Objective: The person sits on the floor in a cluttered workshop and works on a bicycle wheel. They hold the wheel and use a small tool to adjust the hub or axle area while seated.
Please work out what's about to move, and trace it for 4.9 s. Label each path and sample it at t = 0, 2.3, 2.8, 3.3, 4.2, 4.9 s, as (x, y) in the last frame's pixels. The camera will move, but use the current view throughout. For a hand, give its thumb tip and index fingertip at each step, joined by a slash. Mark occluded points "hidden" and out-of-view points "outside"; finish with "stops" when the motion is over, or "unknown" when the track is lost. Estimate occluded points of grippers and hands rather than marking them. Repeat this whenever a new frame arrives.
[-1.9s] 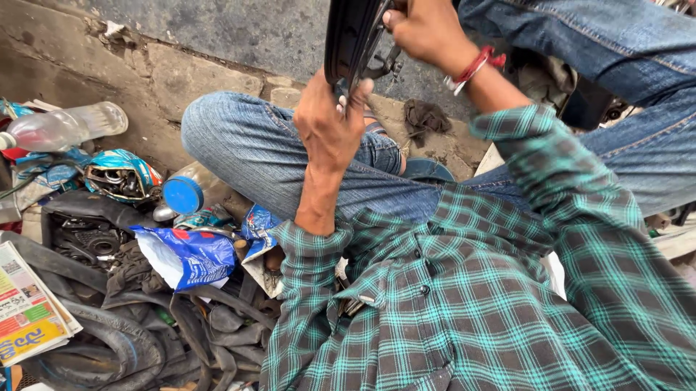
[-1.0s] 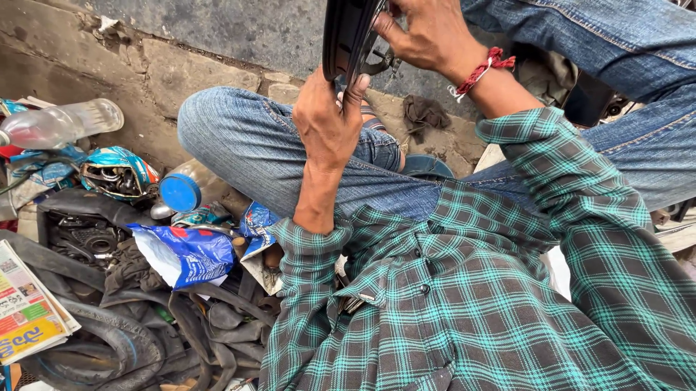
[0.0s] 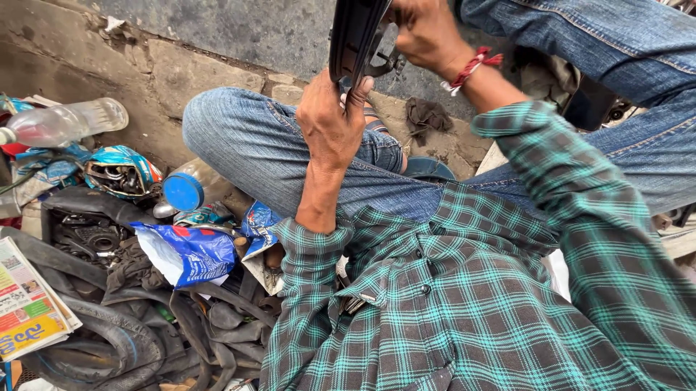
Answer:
small metal spoke wrench: hidden hidden (396, 18) (385, 29) hidden hidden
right hand: (403, 16)/(388, 20) (401, 11)/(414, 23) (403, 14)/(419, 29) (390, 22)/(397, 26) (374, 35)/(384, 16) (406, 1)/(413, 15)

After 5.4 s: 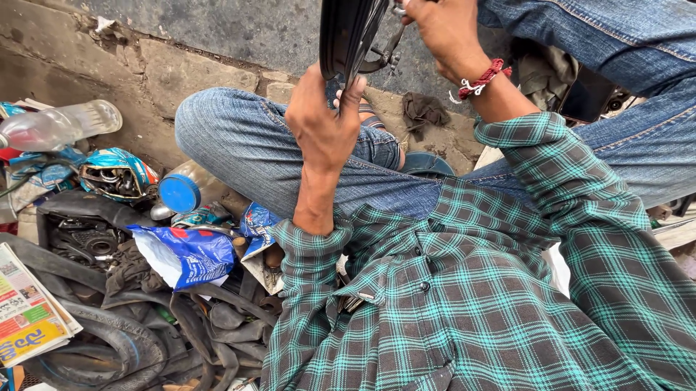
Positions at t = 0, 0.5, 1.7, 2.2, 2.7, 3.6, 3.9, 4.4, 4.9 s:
small metal spoke wrench: (399, 11) (406, 10) hidden hidden hidden (377, 24) (377, 14) (382, 13) hidden
right hand: (408, 2)/(407, 7) (414, 0)/outside (380, 3)/(397, 14) (382, 4)/(401, 24) (386, 7)/(398, 15) (382, 19)/outside (381, 12)/(374, 4) (395, 11)/(377, 5) outside/(383, 11)

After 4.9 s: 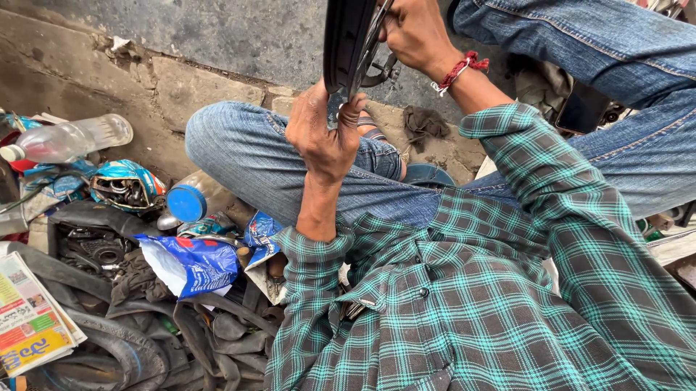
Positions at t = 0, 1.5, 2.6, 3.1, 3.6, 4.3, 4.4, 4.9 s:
black spoked bicycle wheel: (351, 46) (356, 53) (366, 51) (360, 54) (361, 50) (352, 55) (355, 55) outside
left hand: (364, 95)/(334, 71) (370, 90)/(349, 83) (371, 91)/(342, 70) (372, 91)/(348, 79) (373, 88)/(347, 80) (369, 90)/(350, 86) (370, 90)/(350, 86) (368, 101)/(336, 101)
right hand: (388, 14)/(385, 29) (360, 27)/(377, 21) (370, 39)/(382, 30) (366, 35)/(374, 31) unknown

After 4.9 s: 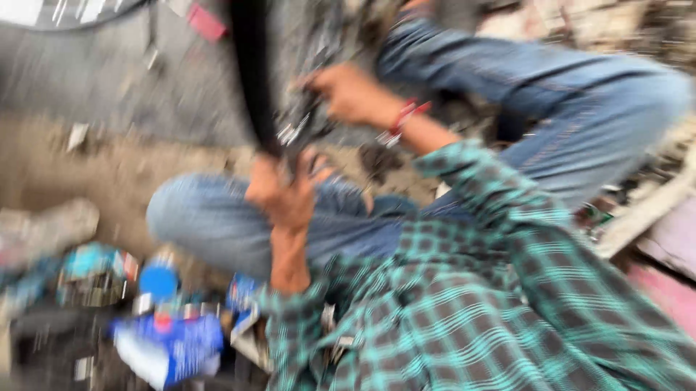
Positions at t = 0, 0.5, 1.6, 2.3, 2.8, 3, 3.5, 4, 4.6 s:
black spoked bicycle wheel: (266, 71) outside outside (292, 80) (291, 94) (292, 97) (295, 96) (288, 101) (290, 109)
small metal spoke wrench: hidden hidden hidden (311, 85) (311, 100) (313, 105) (309, 110) (331, 81) (318, 95)
left hand: (314, 152)/(285, 157) (303, 146)/(283, 145) (310, 143)/(289, 130) (314, 142)/(295, 140) (307, 149)/(276, 135) (307, 153)/(273, 137) (313, 137)/(287, 122) (315, 141)/(295, 138) (313, 140)/(298, 139)
right hand: (329, 104)/(295, 84) (315, 101)/(289, 83) (323, 88)/(297, 79) (323, 83)/(315, 75) (309, 98)/(313, 91) (309, 102)/(314, 91) (310, 97)/(307, 87) (330, 86)/(329, 71) (318, 93)/(318, 77)

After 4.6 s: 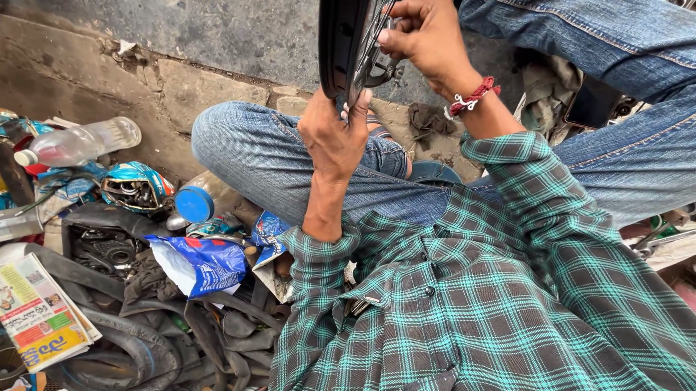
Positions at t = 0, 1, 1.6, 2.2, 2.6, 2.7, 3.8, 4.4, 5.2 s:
left hand: (368, 90)/(351, 86) (370, 89)/(351, 84) (371, 91)/(347, 77) (370, 92)/(344, 74) (369, 93)/(344, 78) (367, 96)/(340, 79) (368, 91)/(350, 86) (368, 89)/(345, 81) (368, 91)/(350, 90)
right hand: (381, 36)/(384, 17) (369, 48)/(371, 31) (373, 53)/(364, 19) (365, 43)/(384, 35) (382, 38)/(377, 21) (390, 28)/(391, 22) (364, 35)/(377, 28) (401, 31)/(392, 30) (393, 21)/(388, 26)

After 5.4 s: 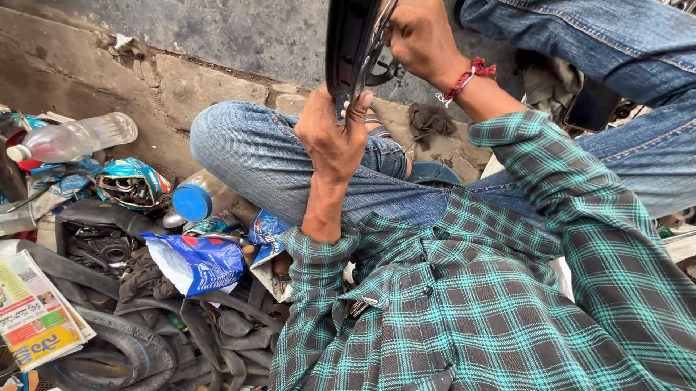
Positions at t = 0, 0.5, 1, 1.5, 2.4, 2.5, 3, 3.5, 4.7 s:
small metal spoke wrench: hidden (379, 46) hidden hidden (381, 49) hidden hidden hidden (404, 33)
right hand: (395, 22)/(392, 26) (378, 38)/(376, 24) (392, 25)/(397, 16) (401, 15)/(407, 11) (386, 48)/(382, 26) (385, 42)/(381, 23) (377, 46)/(395, 35) (365, 45)/(375, 32) (411, 24)/(405, 16)

